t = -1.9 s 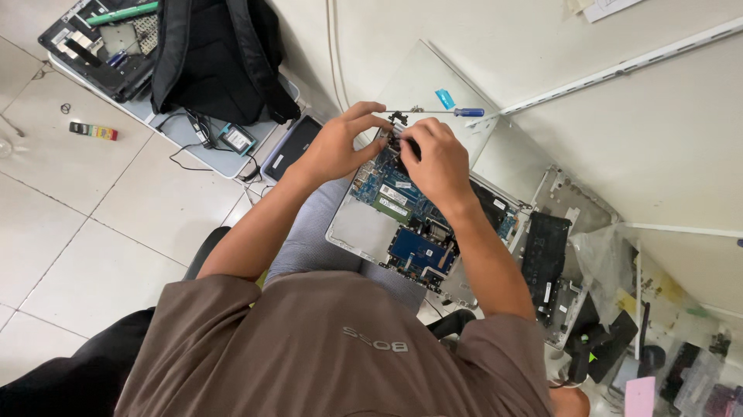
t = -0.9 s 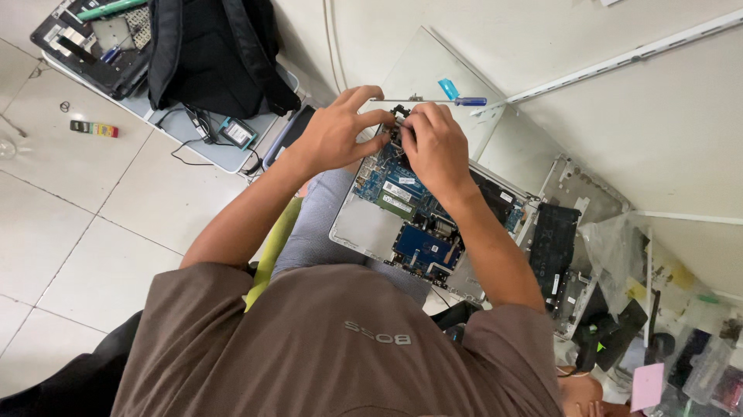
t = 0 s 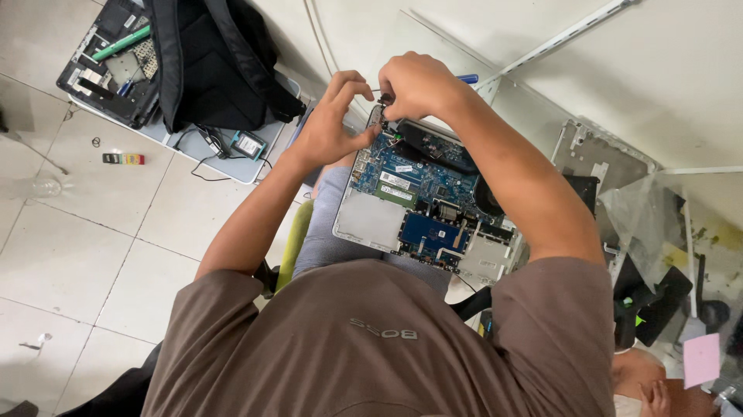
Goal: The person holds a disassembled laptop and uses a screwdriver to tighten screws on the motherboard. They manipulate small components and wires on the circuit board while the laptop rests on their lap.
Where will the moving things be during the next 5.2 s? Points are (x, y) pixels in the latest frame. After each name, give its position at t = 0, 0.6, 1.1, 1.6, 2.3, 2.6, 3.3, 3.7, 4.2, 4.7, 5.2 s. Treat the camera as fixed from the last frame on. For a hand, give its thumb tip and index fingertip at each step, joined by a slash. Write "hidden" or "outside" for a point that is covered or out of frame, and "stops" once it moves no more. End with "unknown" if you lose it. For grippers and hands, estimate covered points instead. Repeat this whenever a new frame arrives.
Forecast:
left hand: (376, 135)/(372, 110) (379, 130)/(381, 117) (377, 132)/(378, 121) (378, 136)/(377, 121) (376, 137)/(372, 116) (377, 123)/(371, 115) (377, 121)/(373, 116) (379, 122)/(373, 117) (381, 125)/(374, 115) (382, 137)/(377, 116) (380, 120)/(376, 114)
right hand: (395, 119)/(395, 110) (388, 121)/(392, 105) (395, 124)/(398, 128) (392, 126)/(384, 125) (396, 127)/(382, 127) (393, 132)/(382, 125) (401, 130)/(388, 124) (398, 119)/(404, 107) (394, 120)/(399, 118) (397, 120)/(406, 110) (396, 119)/(397, 109)

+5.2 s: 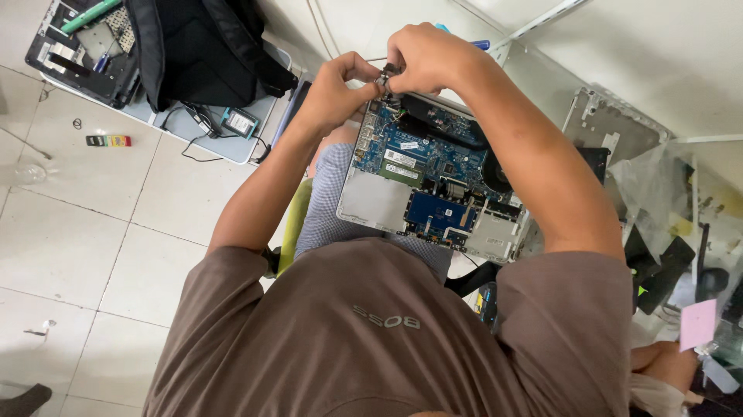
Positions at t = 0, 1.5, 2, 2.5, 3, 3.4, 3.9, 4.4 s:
left hand: (382, 93)/(377, 86) (380, 123)/(386, 115) (380, 125)/(390, 118) (381, 127)/(384, 112) (382, 126)/(386, 113) (381, 126)/(385, 105) (381, 126)/(379, 80) (372, 155)/(364, 104)
right hand: (399, 91)/(400, 80) (400, 98)/(403, 106) (399, 103)/(402, 110) (395, 107)/(398, 112) (401, 111)/(399, 113) (396, 112)/(398, 117) (394, 112)/(400, 94) (383, 116)/(387, 101)

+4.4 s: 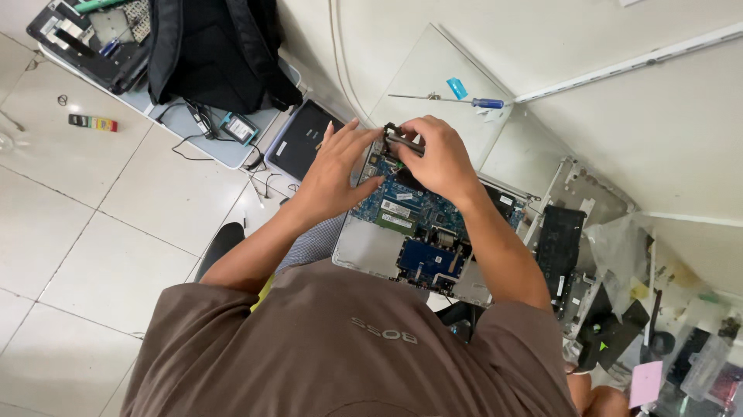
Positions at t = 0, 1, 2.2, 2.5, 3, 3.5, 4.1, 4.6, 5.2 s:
left hand: (384, 185)/(384, 138) (383, 186)/(385, 139) (383, 190)/(386, 147) (383, 191)/(388, 148) (383, 192)/(384, 142) (384, 191)/(386, 142) (371, 195)/(384, 147) (377, 188)/(383, 149) (377, 187)/(385, 144)
right hand: (398, 150)/(403, 137) (391, 147)/(399, 136) (397, 151)/(401, 143) (396, 150)/(402, 143) (399, 147)/(401, 143) (395, 148)/(403, 141) (396, 150)/(393, 145) (400, 129)/(420, 151) (390, 139)/(393, 143)

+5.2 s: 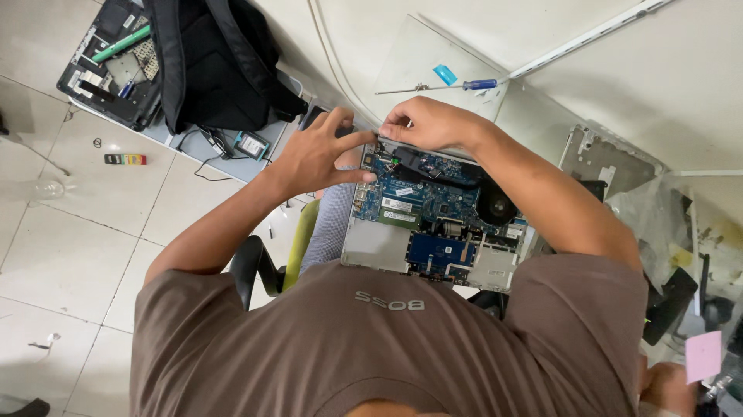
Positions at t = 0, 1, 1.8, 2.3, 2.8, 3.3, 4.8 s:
left hand: (376, 185)/(377, 141) (380, 148)/(379, 134) (378, 149)/(379, 134) (381, 194)/(369, 149) (392, 174)/(390, 143) (390, 171)/(394, 150) (386, 169)/(398, 152)
right hand: (382, 135)/(388, 139) (407, 154)/(408, 141) (390, 150)/(402, 140) (424, 174)/(426, 157) (424, 163)/(422, 148) (421, 161)/(413, 147) (417, 160)/(412, 158)

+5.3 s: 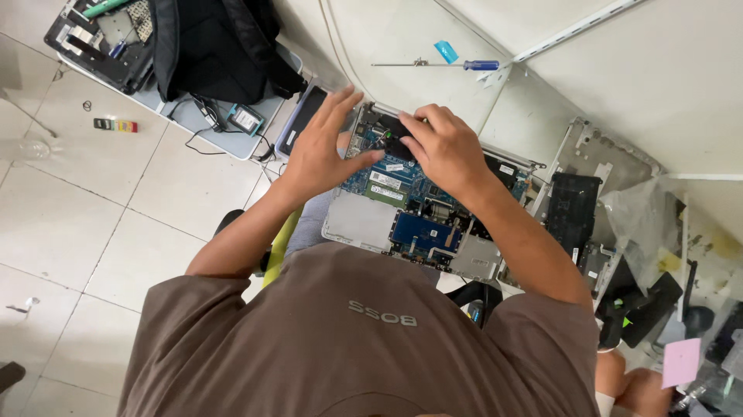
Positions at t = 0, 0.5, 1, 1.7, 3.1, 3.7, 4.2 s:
left hand: (383, 158)/(366, 105) (381, 161)/(380, 125) (381, 149)/(378, 124) (367, 123)/(376, 121) (361, 121)/(378, 121) (350, 128)/(379, 125) (364, 123)/(368, 105)

